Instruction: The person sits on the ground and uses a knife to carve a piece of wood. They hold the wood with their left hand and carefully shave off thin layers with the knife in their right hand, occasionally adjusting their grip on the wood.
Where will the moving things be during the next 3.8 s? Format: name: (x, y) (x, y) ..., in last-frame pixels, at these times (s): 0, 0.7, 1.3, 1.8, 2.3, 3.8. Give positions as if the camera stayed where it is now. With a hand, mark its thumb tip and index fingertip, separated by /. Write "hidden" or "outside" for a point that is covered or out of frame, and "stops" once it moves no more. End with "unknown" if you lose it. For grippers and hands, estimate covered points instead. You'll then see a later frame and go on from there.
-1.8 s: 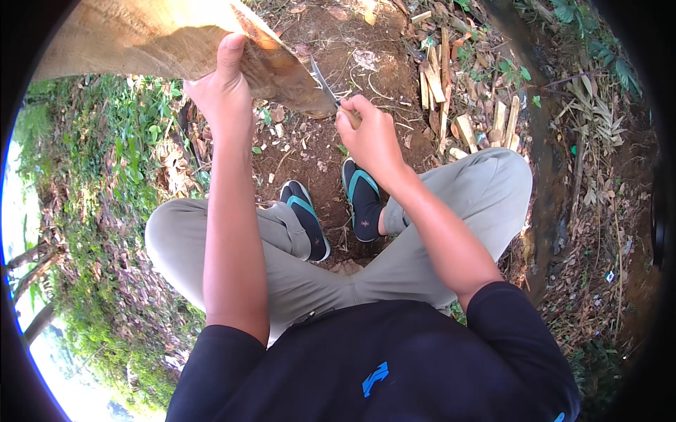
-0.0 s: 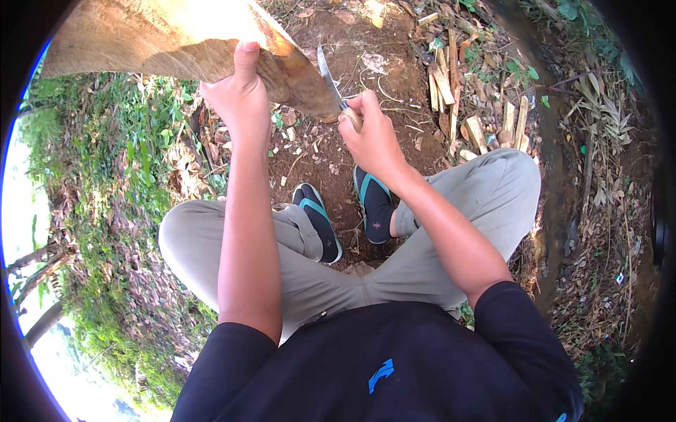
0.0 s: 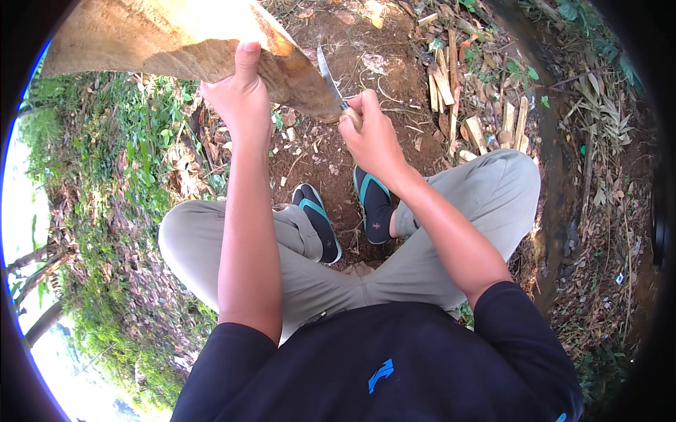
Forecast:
right hand: (346, 115)/(354, 106) (344, 108)/(354, 118) (345, 110)/(358, 118) (348, 110)/(358, 119) (350, 104)/(346, 125) (349, 103)/(347, 125)

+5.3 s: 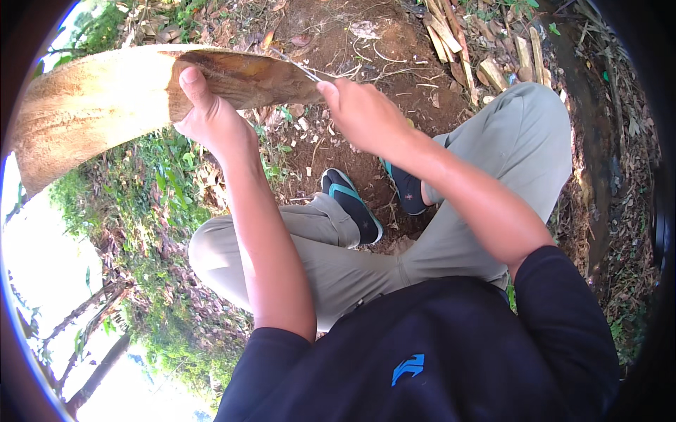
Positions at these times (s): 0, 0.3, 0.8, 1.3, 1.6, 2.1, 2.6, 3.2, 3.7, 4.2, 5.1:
tapered wooden plank: (148, 90) (150, 94) (144, 97) (145, 95) (143, 102) (142, 99) (146, 90) (143, 102) (149, 99) (152, 94) (157, 69)
small carving knife: (315, 78) (319, 81) (316, 79) (308, 73) (303, 81) (313, 81) (324, 76) (303, 80) (312, 78) (330, 81) (328, 74)
left hand: (179, 79)/(190, 69) (178, 81)/(191, 73) (181, 78)/(194, 69) (186, 74)/(191, 65) (188, 79)/(183, 74) (186, 81)/(193, 74) (192, 74)/(187, 73) (182, 84)/(185, 73) (184, 83)/(182, 78) (187, 77)/(182, 74) (210, 51)/(205, 65)

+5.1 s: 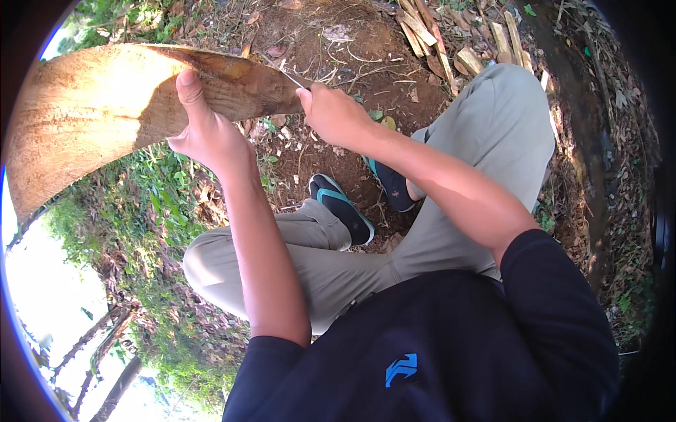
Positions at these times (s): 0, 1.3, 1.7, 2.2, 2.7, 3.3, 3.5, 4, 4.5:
tapered wooden plank: (135, 98) (142, 99) (141, 99) (138, 114) (142, 126) (144, 123) (147, 114) (148, 116) (151, 112)
small carving knife: (299, 83) (297, 85) (297, 83) (285, 93) (284, 88) (296, 94) (298, 90) stops
left hand: (180, 76)/(180, 89) (185, 75)/(176, 87) (182, 77)/(175, 86) (181, 80)/(178, 86) (191, 91)/(185, 98) (196, 89)/(185, 95) (199, 84)/(192, 92) (200, 84)/(197, 91) (202, 82)/(201, 88)

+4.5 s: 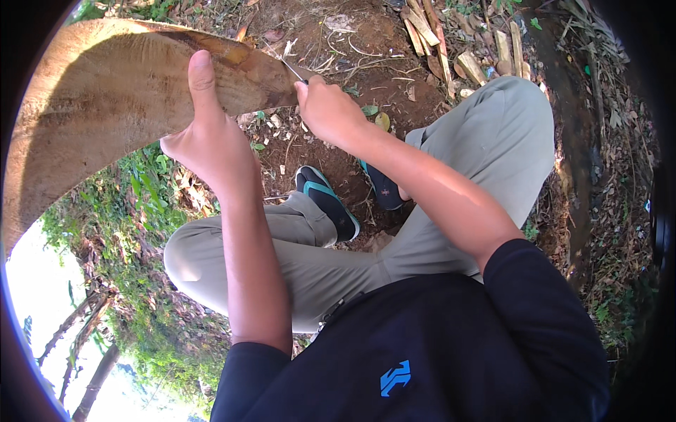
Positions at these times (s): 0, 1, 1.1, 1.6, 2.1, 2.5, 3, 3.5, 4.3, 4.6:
tapered wooden plank: (137, 87) (131, 88) (129, 87) (132, 87) (125, 99) (123, 100) (123, 100) (124, 100) (136, 61) (135, 63)
small carving knife: (297, 74) (292, 69) (282, 67) (297, 71) (298, 76) (296, 74) (297, 75) (297, 75) (301, 67) (292, 68)
left hand: (199, 56)/(196, 63) (194, 60)/(182, 61) (192, 60)/(183, 61) (195, 58)/(186, 60) (182, 64)/(176, 70) (182, 62)/(170, 69) (181, 65)/(166, 71) (182, 66)/(168, 73) (220, 59)/(181, 59) (224, 60)/(187, 67)
right hand: (301, 82)/(316, 92) (302, 79)/(311, 106) (293, 78)/(304, 100) (309, 84)/(315, 110) (308, 85)/(321, 100) (305, 84)/(317, 106) (304, 85)/(317, 107) (305, 85)/(316, 107) (310, 79)/(316, 101) (305, 74)/(312, 87)

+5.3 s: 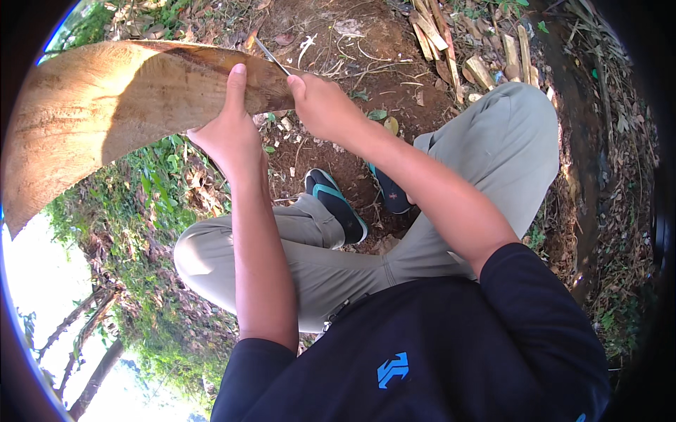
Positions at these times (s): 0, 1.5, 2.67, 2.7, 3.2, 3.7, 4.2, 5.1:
small carving knife: (282, 68) (321, 82) (294, 78) (290, 77) (311, 79) (313, 83) (326, 87) (317, 83)
right hand: (294, 79)/(304, 93) (328, 90)/(336, 105) (301, 88)/(314, 95) (304, 88)/(318, 95) (316, 86)/(320, 103) (320, 91)/(322, 112) (329, 92)/(339, 100) (322, 89)/(325, 108)

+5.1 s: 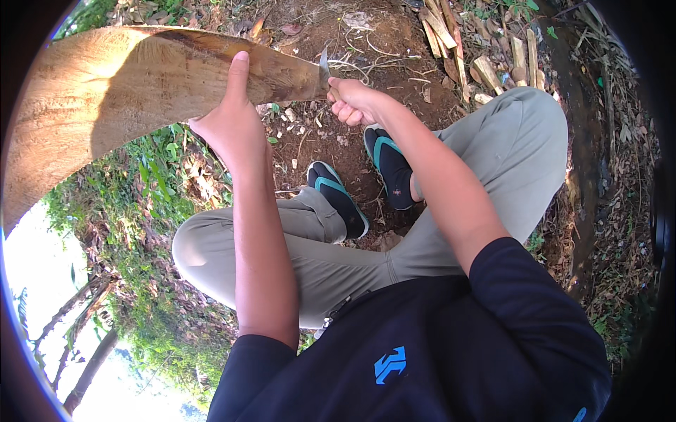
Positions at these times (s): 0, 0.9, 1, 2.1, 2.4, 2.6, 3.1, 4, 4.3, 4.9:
tapered wooden plank: (156, 79) (160, 80) (162, 78) (158, 78) (161, 77) (164, 74) (157, 74) (145, 74) (139, 72) (245, 62)
small carving knife: (325, 76) (306, 67) (319, 72) (330, 77) (322, 75) (312, 66) (332, 76) (332, 78) (338, 70) (364, 62)
left hand: (244, 56)/(210, 60) (245, 56)/(215, 60) (249, 55)/(218, 58) (245, 55)/(209, 57) (246, 57)/(211, 57) (251, 54)/(218, 54) (247, 55)/(216, 55) (236, 58)/(215, 58) (237, 55)/(212, 56) (239, 53)/(230, 46)
right hand: (330, 82)/(332, 101) (321, 78)/(331, 87) (335, 85)/(344, 94) (334, 86)/(335, 105) (329, 82)/(339, 91) (325, 76)/(335, 84) (339, 83)/(341, 102) (340, 83)/(344, 102) (343, 76)/(346, 93) (368, 70)/(375, 77)

